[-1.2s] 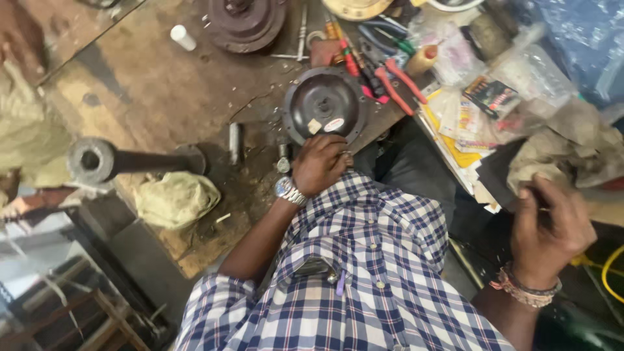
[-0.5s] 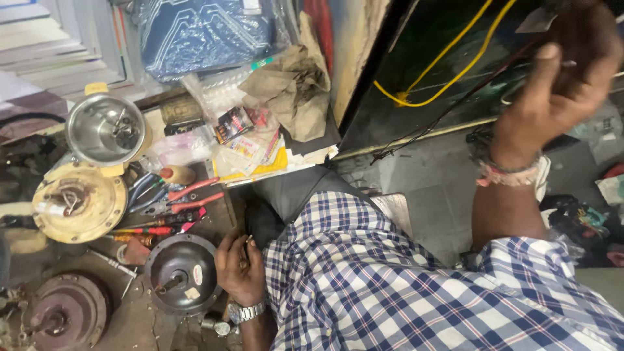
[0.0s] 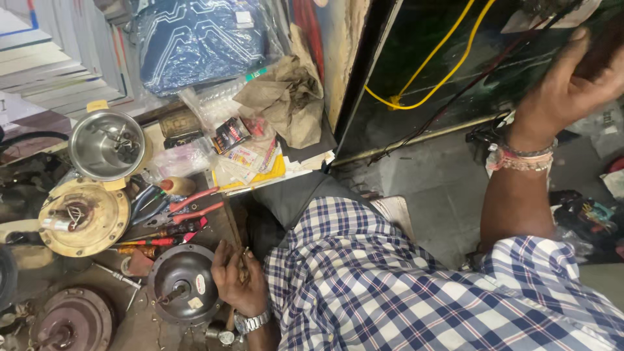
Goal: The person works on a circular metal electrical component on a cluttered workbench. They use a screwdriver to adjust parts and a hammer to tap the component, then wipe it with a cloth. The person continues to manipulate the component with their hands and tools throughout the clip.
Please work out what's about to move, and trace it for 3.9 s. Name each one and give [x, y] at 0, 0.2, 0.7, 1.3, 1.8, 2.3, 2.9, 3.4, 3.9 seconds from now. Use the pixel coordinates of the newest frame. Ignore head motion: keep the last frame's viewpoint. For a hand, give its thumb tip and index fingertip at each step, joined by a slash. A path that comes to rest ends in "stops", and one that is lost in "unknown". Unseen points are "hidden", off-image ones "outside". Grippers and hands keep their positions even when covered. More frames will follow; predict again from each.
small metal bolt: hidden hidden hidden hidden hidden hidden hidden [315, 182] [189, 277]
small metal screw: [245, 252] [247, 251] [245, 251] [247, 251] [245, 253] [248, 250] [251, 249] [223, 267] [188, 288]
left hand: [247, 252]/[239, 247] [247, 252]/[240, 248] [246, 252]/[239, 248] [248, 252]/[239, 250] [248, 253]/[239, 250] [250, 253]/[241, 248] [252, 249]/[243, 244] [238, 252]/[234, 244] [196, 290]/[184, 288]
right hand: [581, 35]/outside [565, 35]/[602, 13] [555, 38]/[581, 11] [542, 43]/[557, 22] [544, 35]/[562, 13] [547, 35]/[574, 10] [583, 14]/[588, 12] [335, 162]/[338, 163] [197, 271]/[190, 270]

